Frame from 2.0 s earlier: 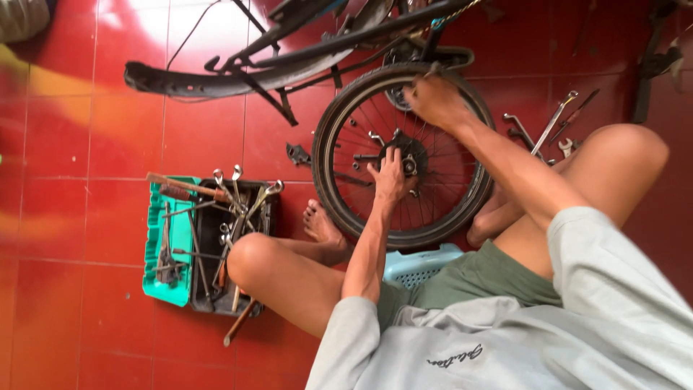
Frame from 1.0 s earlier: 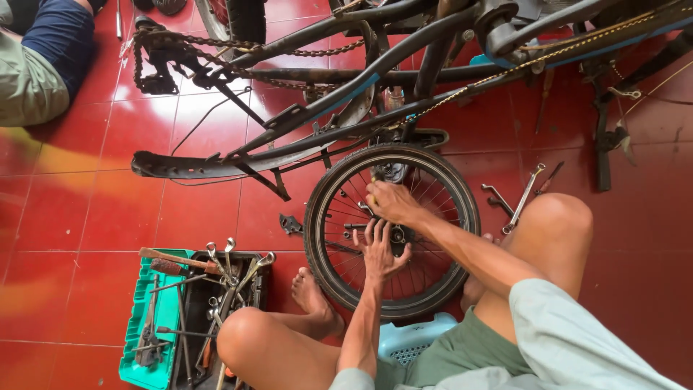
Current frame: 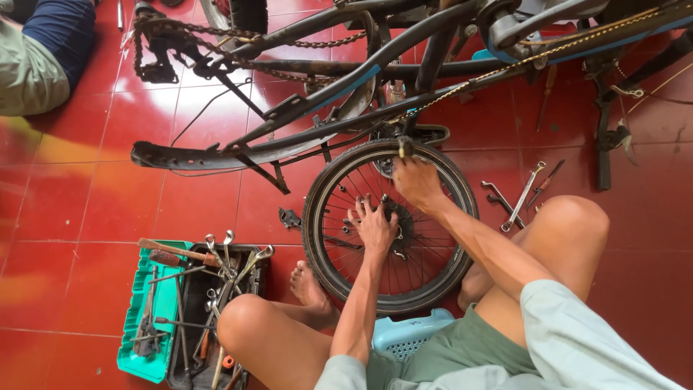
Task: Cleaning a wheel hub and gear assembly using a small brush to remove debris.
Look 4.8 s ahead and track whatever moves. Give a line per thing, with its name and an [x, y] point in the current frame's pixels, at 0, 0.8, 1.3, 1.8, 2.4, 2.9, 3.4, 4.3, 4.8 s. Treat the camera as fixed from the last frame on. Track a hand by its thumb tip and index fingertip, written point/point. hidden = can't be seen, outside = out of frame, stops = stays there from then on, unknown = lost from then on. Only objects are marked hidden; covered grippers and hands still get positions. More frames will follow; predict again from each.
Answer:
small yellow-handled brush: [404, 151] [354, 192] [350, 187] [357, 180] [353, 178] [359, 179] [375, 159] [389, 148] [358, 174]
left hand: [394, 216]/[386, 209] [391, 217]/[384, 210] [391, 212]/[378, 196] [395, 216]/[385, 204] [393, 215]/[382, 199] [395, 213]/[381, 202] [394, 213]/[389, 209] [393, 211]/[389, 210] [387, 214]/[383, 216]
right hand: [397, 173]/[397, 167] [358, 207]/[352, 198] [361, 184]/[362, 174] [357, 197]/[350, 188] [350, 188]/[349, 184] [357, 190]/[353, 185] [370, 179]/[373, 175] [384, 169]/[386, 160] [356, 184]/[354, 183]

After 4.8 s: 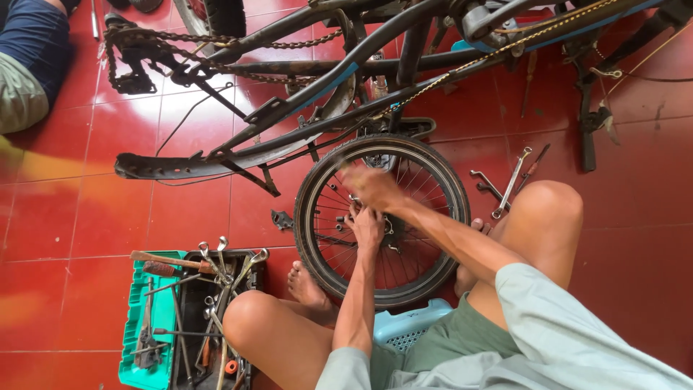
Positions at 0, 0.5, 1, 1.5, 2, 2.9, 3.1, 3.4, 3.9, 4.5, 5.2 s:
small yellow-handled brush: [346, 173] [333, 214] [322, 220] [365, 153] [338, 196] [370, 180] [388, 159] [385, 155] [418, 153] [401, 172] [439, 188]
left hand: [379, 212]/[376, 213] [358, 207]/[347, 212] [379, 216]/[376, 212] [381, 211]/[377, 208] [383, 208]/[378, 209] [374, 213]/[369, 203] [373, 214]/[370, 198] [372, 212]/[373, 204] [373, 211]/[375, 209] [373, 212]/[375, 211] [367, 222]/[371, 210]
right hand: [345, 184]/[343, 183] [351, 202]/[345, 193] [322, 234]/[319, 228] [354, 167]/[356, 163] [333, 200]/[331, 198] [369, 181]/[367, 181] [382, 156]/[381, 158] [385, 158]/[379, 158] [420, 157]/[420, 159] [408, 191]/[405, 183] [437, 194]/[443, 189]

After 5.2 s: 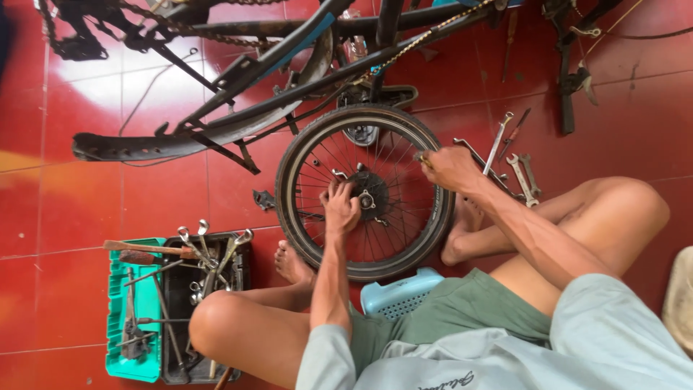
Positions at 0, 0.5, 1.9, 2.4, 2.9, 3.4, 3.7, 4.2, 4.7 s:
small yellow-handled brush: [424, 160] [427, 141] [364, 229] [358, 234] [384, 224] [361, 184] [358, 184] [374, 154] [342, 131]
left hand: [353, 199]/[356, 186] [346, 205]/[346, 193] [351, 196]/[347, 192] [337, 208]/[337, 206] [357, 221]/[353, 217] [368, 222]/[369, 228] [371, 223]/[371, 231] [351, 212]/[345, 214] [372, 200]/[363, 181]
right hand: [422, 166]/[428, 161] [416, 140]/[426, 143] [389, 197]/[382, 199] [381, 190]/[377, 192] [379, 178]/[376, 182] [362, 182]/[360, 185] [356, 184]/[354, 183] [370, 133]/[383, 144] [328, 136]/[338, 143]

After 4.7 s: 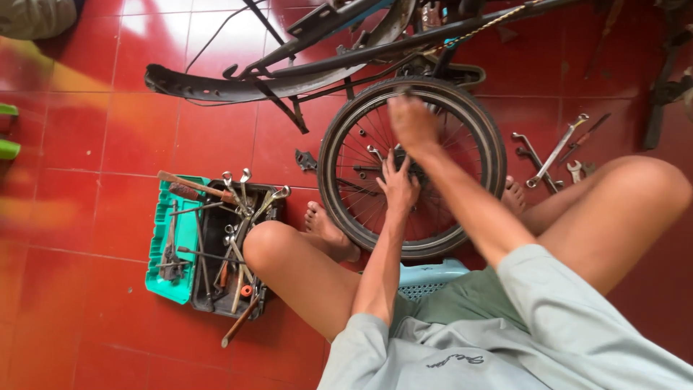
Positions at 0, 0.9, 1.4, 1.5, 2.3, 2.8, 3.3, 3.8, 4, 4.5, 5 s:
small yellow-handled brush: [403, 100] [468, 107] [358, 165] [378, 149] [402, 137] [409, 123] [405, 131] [400, 133] [395, 137] [396, 148] [389, 152]
right hand: [387, 102]/[395, 112] [470, 102]/[470, 111] [355, 169]/[356, 169] [375, 148]/[372, 147] [399, 152]/[398, 142] [402, 133]/[402, 128] [404, 136]/[407, 140] [400, 129]/[404, 136] [392, 141]/[395, 145] [391, 153]/[394, 155] [386, 152]/[393, 154]

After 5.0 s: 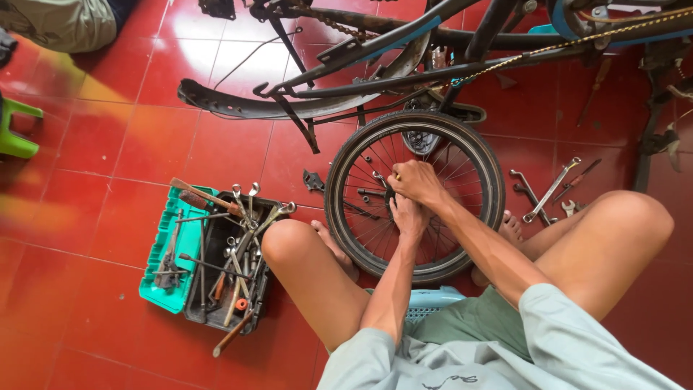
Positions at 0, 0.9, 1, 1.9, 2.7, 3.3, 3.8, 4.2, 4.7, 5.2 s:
small yellow-handled brush: [394, 178] [396, 180] [398, 178] [407, 192] [421, 174] [416, 179] [425, 172] [423, 183] [436, 166] [456, 163]
left hand: [423, 202]/[417, 188] [420, 207]/[405, 195] [418, 206]/[401, 194] [416, 206]/[403, 202] [416, 202]/[410, 192] [412, 201]/[410, 186] [413, 201]/[413, 187] [411, 201]/[409, 186] [440, 204]/[431, 188] [441, 221]/[436, 206]
right hand: [392, 177]/[398, 180] [384, 172]/[400, 184] [383, 169]/[397, 176] [397, 178]/[407, 190] [414, 165]/[423, 181] [412, 174]/[420, 187] [418, 178]/[430, 187] [414, 178]/[423, 188] [430, 162]/[441, 177] [450, 163]/[460, 174]

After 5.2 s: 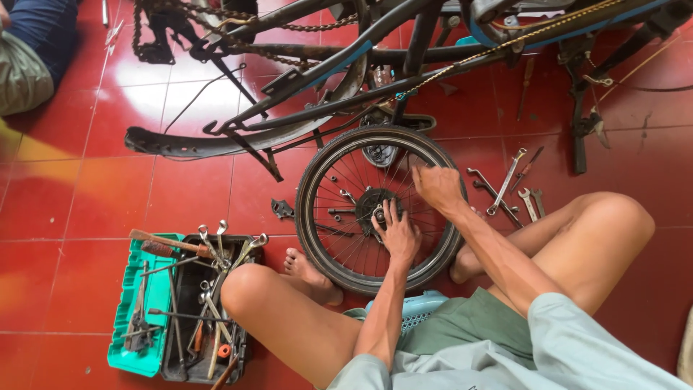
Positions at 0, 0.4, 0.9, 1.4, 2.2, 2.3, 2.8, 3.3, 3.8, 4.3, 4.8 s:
small yellow-handled brush: [418, 171] [425, 187] [425, 214] [422, 220] [425, 213] [445, 196] [429, 216] [418, 238] [443, 210] [420, 223] [427, 220]
left hand: [415, 228]/[407, 215] [411, 220]/[408, 214] [415, 223]/[411, 223] [411, 241]/[411, 227] [414, 249]/[406, 227] [423, 249]/[413, 236] [432, 267]/[425, 260] [436, 282]/[415, 266] [406, 272]/[391, 273] [354, 239]/[334, 229] [350, 241]/[341, 250]
right hand: [412, 172]/[424, 181] [418, 184]/[427, 190] [416, 214]/[425, 220] [414, 210]/[421, 219] [420, 206]/[435, 223] [436, 195]/[447, 207] [424, 211]/[439, 228] [409, 235]/[424, 250] [432, 201]/[445, 218] [407, 229]/[416, 226] [414, 216]/[426, 221]

